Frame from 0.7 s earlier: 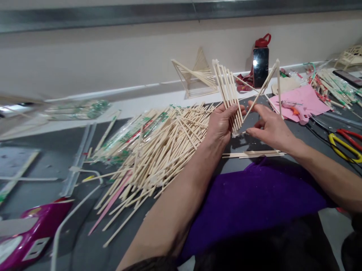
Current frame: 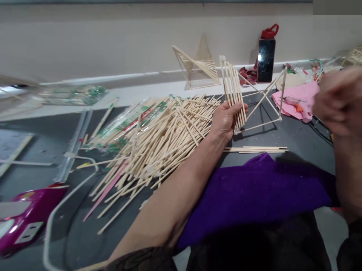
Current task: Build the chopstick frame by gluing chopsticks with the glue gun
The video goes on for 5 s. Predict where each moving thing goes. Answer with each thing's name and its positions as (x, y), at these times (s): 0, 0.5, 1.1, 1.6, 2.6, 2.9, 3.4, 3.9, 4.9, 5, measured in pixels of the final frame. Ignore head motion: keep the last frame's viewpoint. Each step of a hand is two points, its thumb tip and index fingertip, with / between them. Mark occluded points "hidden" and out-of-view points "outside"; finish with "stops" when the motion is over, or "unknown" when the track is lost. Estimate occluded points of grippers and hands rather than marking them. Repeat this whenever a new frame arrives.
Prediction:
partly built chopstick frame: (248, 98) (251, 103) (258, 109) stops
left hand: (243, 102)/(242, 104) (246, 107)/(244, 106) (252, 111)/(251, 111) (253, 115)/(251, 113) (234, 100)/(230, 91) (265, 137)/(273, 124) (272, 155)/(266, 161) (288, 196)/(273, 196) unknown
right hand: (334, 79)/(320, 100) (337, 66)/(328, 76) (295, 91)/(296, 100) (300, 89)/(297, 96) (311, 88)/(309, 91) (262, 152)/(267, 161) (267, 170)/(248, 157) (254, 155)/(250, 156) (240, 191)/(236, 183) (240, 191)/(235, 182)

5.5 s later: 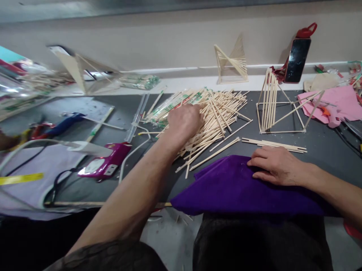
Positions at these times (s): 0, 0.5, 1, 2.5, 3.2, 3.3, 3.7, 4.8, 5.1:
small bunch of chopsticks: hidden hidden (179, 79) (184, 87) (229, 97) (229, 97) (237, 89) (243, 121) (246, 119)
left hand: (202, 117)/(200, 116) (204, 110)/(201, 109) (191, 70)/(184, 65) (182, 76)/(174, 67) (219, 117)/(221, 121) (219, 118)/(220, 122) (215, 122)/(217, 124) (206, 119)/(208, 120) (235, 116)/(236, 121)
right hand: (252, 176)/(249, 169) (252, 176)/(249, 170) (253, 176)/(249, 168) (234, 126)/(229, 125) (226, 115)/(230, 121) (225, 115)/(230, 121) (227, 106)/(229, 111) (247, 137)/(249, 145) (251, 138)/(252, 145)

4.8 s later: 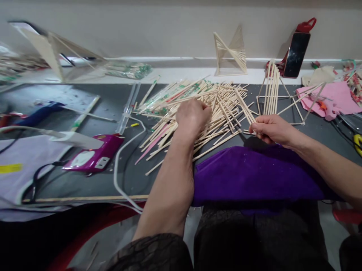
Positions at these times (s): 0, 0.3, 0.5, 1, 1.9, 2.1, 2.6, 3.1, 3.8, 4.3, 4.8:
small bunch of chopsticks: (246, 111) (249, 109) (250, 108) (247, 102) (276, 108) (269, 101) (273, 106) (271, 106) (268, 103) (249, 98) (251, 100)
left hand: (207, 110)/(207, 112) (239, 106)/(239, 112) (258, 106)/(256, 108) (252, 97)/(252, 98) (282, 114)/(281, 113) (277, 107)/(275, 107) (281, 111)/(280, 111) (281, 112)/(279, 111) (278, 110)/(276, 109) (253, 98)/(254, 98) (256, 102)/(257, 102)
right hand: (250, 128)/(252, 134) (253, 128)/(255, 135) (255, 128)/(257, 134) (258, 123)/(260, 128) (262, 122)/(274, 130) (266, 125)/(271, 129) (265, 123)/(269, 128) (265, 122)/(270, 128) (266, 126)/(267, 128) (264, 127)/(257, 124) (261, 120)/(262, 125)

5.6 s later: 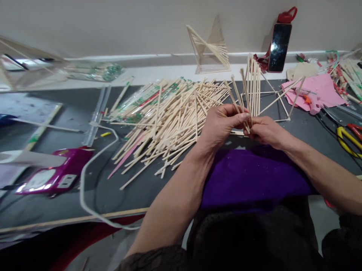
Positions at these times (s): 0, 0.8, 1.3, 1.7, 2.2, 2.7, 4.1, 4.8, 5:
small bunch of chopsticks: (241, 104) (234, 104) (226, 98) (238, 107) (222, 103) (232, 104) (224, 103) (230, 107) (230, 109)
left hand: (251, 115)/(248, 115) (243, 108)/(241, 109) (233, 99)/(233, 93) (249, 108)/(249, 110) (236, 99)/(229, 109) (246, 110)/(242, 116) (240, 100)/(238, 110) (239, 102)/(242, 107) (238, 103)/(244, 108)
right hand: (249, 133)/(249, 135) (246, 133)/(246, 135) (249, 126)/(248, 127) (244, 130)/(249, 135) (241, 127)/(240, 129) (243, 129)/(246, 134) (248, 131)/(242, 125) (239, 129)/(247, 135) (237, 135)/(246, 142)

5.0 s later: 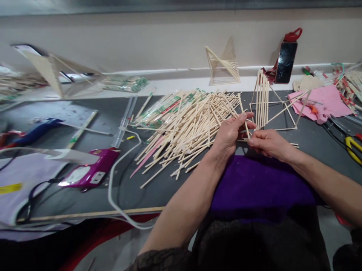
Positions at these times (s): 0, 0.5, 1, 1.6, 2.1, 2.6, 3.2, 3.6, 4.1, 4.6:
small bunch of chopsticks: (241, 117) (250, 125) (260, 134) (262, 138) (265, 141) (261, 135) (257, 133) (262, 137) (262, 139) (256, 133)
left hand: (248, 112)/(254, 117) (260, 125)/(262, 133) (268, 136)/(270, 143) (275, 138)/(274, 147) (280, 141)/(280, 151) (274, 133)/(275, 140) (272, 129)/(269, 140) (273, 140)/(271, 150) (277, 139)/(271, 147) (272, 133)/(264, 133)
right hand: (247, 141)/(255, 148) (272, 111)/(268, 113) (273, 117)/(267, 115) (275, 117)/(270, 117) (279, 117)/(274, 118) (273, 112)/(270, 113) (274, 114)/(273, 114) (278, 115)/(276, 116) (274, 122)/(268, 124) (275, 122)/(266, 124)

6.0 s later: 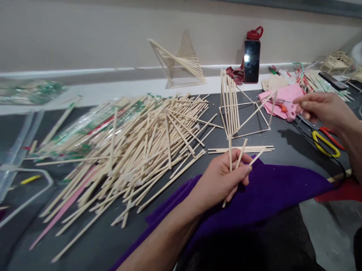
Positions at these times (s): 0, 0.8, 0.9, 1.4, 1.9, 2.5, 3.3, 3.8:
small bunch of chopsticks: (236, 164) (234, 168) (235, 168) (237, 168) (236, 163) (220, 152) (229, 159) (249, 163)
left hand: (251, 168)/(250, 166) (250, 168)/(247, 169) (250, 168)/(247, 169) (253, 169)/(249, 169) (252, 165)/(249, 162) (234, 147)/(233, 147) (245, 165)/(241, 172) (245, 171)/(246, 164)
right hand: (297, 108)/(291, 105) (283, 71)/(284, 79) (284, 71)/(283, 78) (286, 74)/(285, 77) (287, 49)/(283, 60) (231, 122)/(233, 127) (281, 143)/(288, 154) (354, 115)/(350, 124)

